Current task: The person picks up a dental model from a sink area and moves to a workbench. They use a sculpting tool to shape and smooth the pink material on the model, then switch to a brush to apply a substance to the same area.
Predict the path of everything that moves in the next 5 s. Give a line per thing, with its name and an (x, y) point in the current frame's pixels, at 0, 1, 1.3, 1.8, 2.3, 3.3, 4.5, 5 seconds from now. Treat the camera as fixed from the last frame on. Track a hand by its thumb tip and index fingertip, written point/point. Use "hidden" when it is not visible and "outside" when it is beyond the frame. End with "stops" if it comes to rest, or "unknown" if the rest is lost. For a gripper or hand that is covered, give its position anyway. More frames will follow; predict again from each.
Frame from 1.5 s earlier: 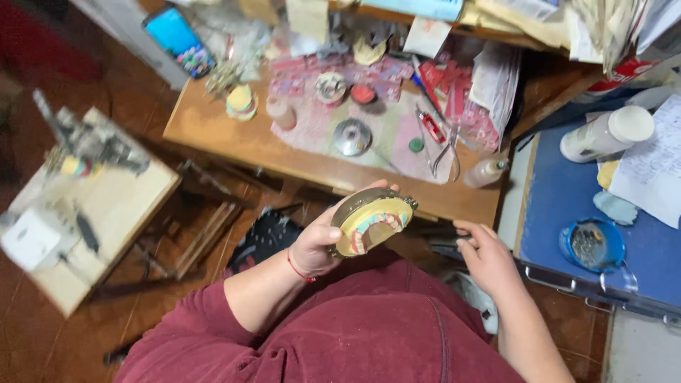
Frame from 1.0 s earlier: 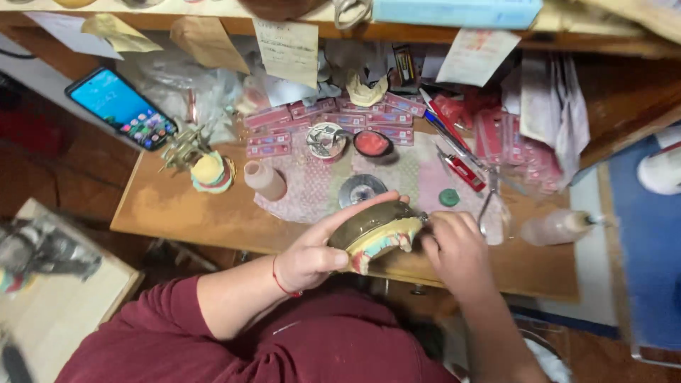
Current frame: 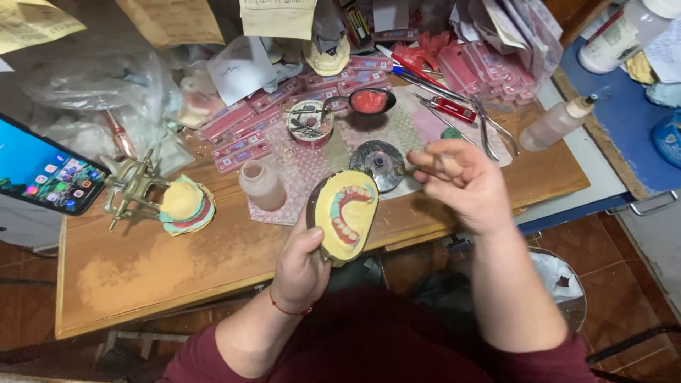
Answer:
yellow dental model with pink wax gums in a metal flask: (344, 215) (336, 204) (338, 207) (337, 212) (352, 243) (336, 203) stops
thin metal sculpting tool: (447, 173) (402, 141) (406, 140) (406, 146) (426, 151) (415, 151) (411, 145) (410, 147)
left hand: (319, 228)/(336, 180) (319, 238)/(325, 172) (340, 247)/(325, 173) (323, 245)/(339, 192) (307, 236)/(373, 234) (311, 217)/(331, 171) (318, 214)/(331, 171) (315, 212)/(332, 169)
right hand: (432, 173)/(433, 149) (446, 162)/(425, 164) (448, 163)/(425, 165) (449, 163)/(425, 167) (449, 164)/(426, 167) (453, 166)/(428, 165) (446, 164)/(429, 165) (445, 165)/(429, 166)

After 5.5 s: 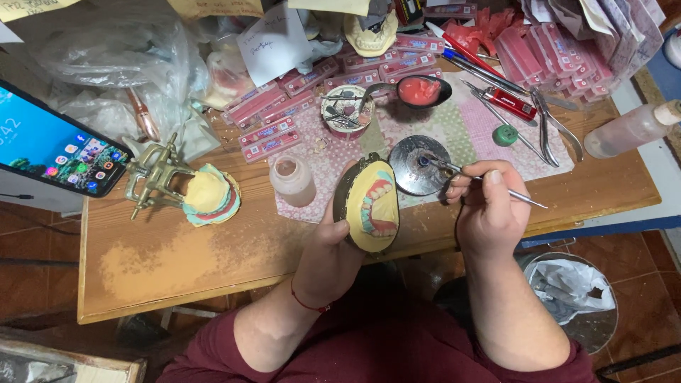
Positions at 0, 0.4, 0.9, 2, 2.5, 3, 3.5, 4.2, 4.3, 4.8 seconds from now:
yellow dental model with pink wax gums in a metal flask: (367, 204) (370, 205) (372, 212) (376, 227) (374, 224) (371, 222) (372, 222) (367, 219) stops
thin metal sculpting tool: (485, 183) (485, 182) (486, 200) (446, 289) (443, 273) (428, 283) (431, 283) (415, 271) (413, 268) (413, 264)
left hand: (345, 222)/(361, 166) (352, 227)/(364, 168) (350, 241)/(367, 169) (354, 262)/(380, 185) (342, 258)/(377, 180) (339, 250)/(370, 178) (339, 249)/(372, 179) (332, 239)/(364, 176) (333, 239)/(364, 175) (335, 233)/(362, 172)
right hand: (496, 173)/(475, 172) (494, 172)/(474, 171) (492, 195)/(464, 180) (418, 271)/(436, 284) (421, 266)/(441, 268) (400, 262)/(423, 270) (399, 261)/(422, 270) (392, 256)/(406, 257) (390, 254)/(403, 255) (387, 251)/(396, 250)

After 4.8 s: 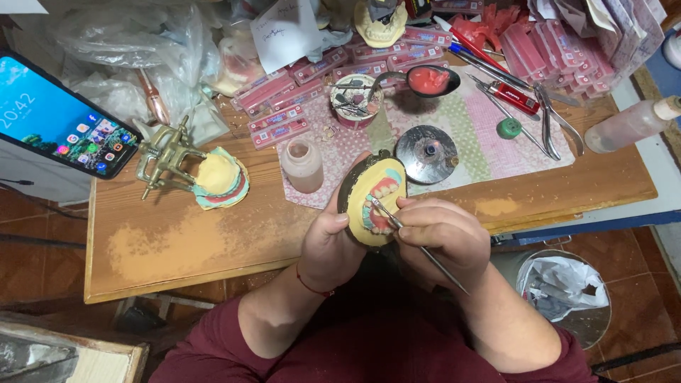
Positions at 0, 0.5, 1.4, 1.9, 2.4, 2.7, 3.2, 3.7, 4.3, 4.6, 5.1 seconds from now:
yellow dental model with pink wax gums in a metal flask: (373, 200) (375, 200) (382, 207) (391, 221) (395, 224) (395, 224) (392, 210) stops
thin metal sculpting tool: (420, 246) (425, 245) (534, 164) (489, 154) (491, 154) (492, 154) (492, 154) (501, 198) (498, 203) (501, 202) (511, 205)
left hand: (344, 215)/(370, 158) (346, 212)/(370, 158) (357, 196)/(377, 160) (368, 210)/(390, 183) (370, 207)/(392, 190) (363, 214)/(386, 188) (362, 195)/(382, 177) (369, 201)/(389, 185) stops
right hand: (394, 233)/(404, 232) (400, 238)/(403, 232) (486, 165)/(484, 154) (495, 143)/(473, 146) (497, 144)/(474, 147) (499, 143)/(476, 146) (501, 145)/(479, 147) (510, 192)/(479, 203) (490, 199)/(469, 203) (493, 197)/(470, 203) (509, 201)/(482, 206)

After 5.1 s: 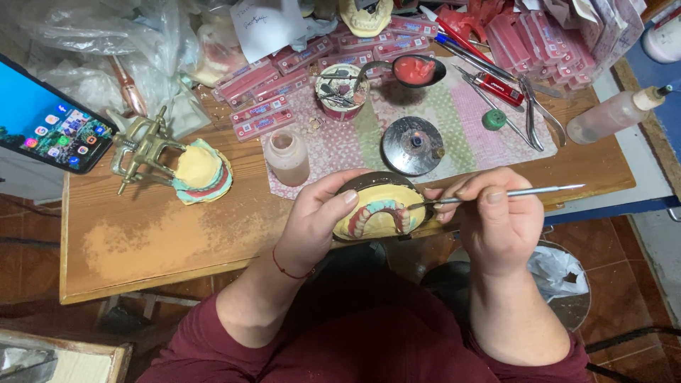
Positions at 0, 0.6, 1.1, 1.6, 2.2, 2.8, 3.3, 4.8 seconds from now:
thin metal sculpting tool: (495, 196) (489, 216) (489, 211) (479, 205) (499, 223) (443, 289) (484, 214) (469, 162)
left hand: (352, 196)/(374, 178) (352, 196)/(374, 178) (345, 196)/(370, 177) (344, 199)/(370, 180) (346, 199)/(371, 180) (352, 198)/(373, 177) (341, 199)/(368, 178) (332, 194)/(354, 178)
right hand: (493, 192)/(466, 197) (471, 212)/(453, 213) (483, 210)/(461, 213) (481, 204)/(454, 207) (500, 225)/(468, 220) (408, 260)/(411, 241) (491, 215)/(463, 214) (478, 154)/(456, 144)

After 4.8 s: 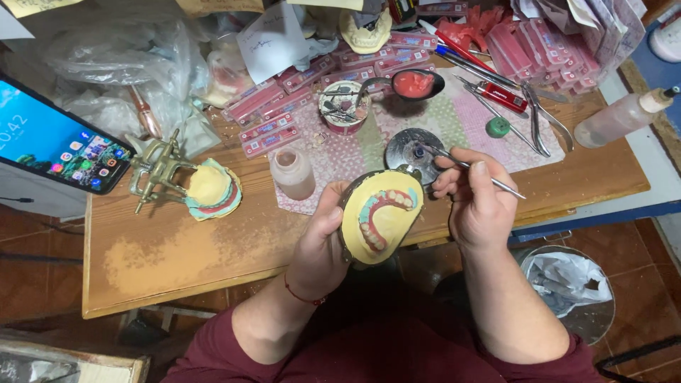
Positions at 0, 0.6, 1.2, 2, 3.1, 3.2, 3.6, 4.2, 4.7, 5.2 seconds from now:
yellow dental model with pink wax gums in a metal flask: (382, 215) (378, 208) (377, 205) (369, 204) (368, 205) stops
thin metal sculpting tool: (472, 171) (471, 173) (472, 176) (476, 177) (451, 239) (451, 239) (453, 239) (463, 243) (450, 238) (424, 241)
left hand: (336, 208)/(358, 192) (339, 214)/(365, 178) (346, 218)/(365, 177) (352, 226)/(359, 174) (359, 233)/(359, 177) (360, 235)/(358, 179) (360, 236)/(360, 180) (354, 231)/(361, 179) (351, 227)/(360, 179) (330, 213)/(353, 176)
right hand: (481, 163)/(459, 153) (482, 167)/(458, 157) (481, 170)/(459, 159) (484, 170)/(464, 161) (414, 225)/(437, 224) (414, 223)/(437, 223) (415, 224)/(439, 226) (420, 224)/(445, 227) (413, 228)/(436, 228) (400, 229)/(422, 230)

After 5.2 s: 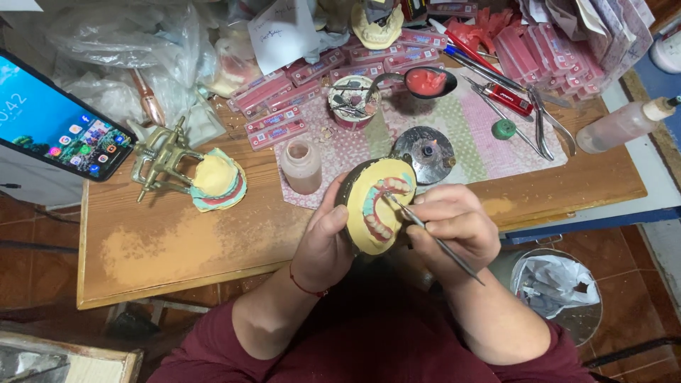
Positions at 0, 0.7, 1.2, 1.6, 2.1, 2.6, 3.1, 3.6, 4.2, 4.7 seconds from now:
thin metal sculpting tool: (434, 238) (419, 236) (419, 235) (423, 239) (431, 243) (420, 241) (419, 240) (409, 245) (409, 238) (481, 210)
left hand: (340, 207)/(361, 172) (334, 203)/(365, 172) (335, 205)/(365, 174) (336, 202)/(365, 173) (335, 202)/(366, 174) (333, 199)/(366, 174) stops
right hand: (409, 226)/(433, 228) (391, 228)/(416, 226) (387, 223)/(415, 224) (387, 224)/(411, 226) (393, 225)/(417, 229) (390, 226)/(417, 228) (393, 226)/(416, 228) (378, 236)/(400, 240) (377, 225)/(400, 229) (450, 192)/(466, 189)

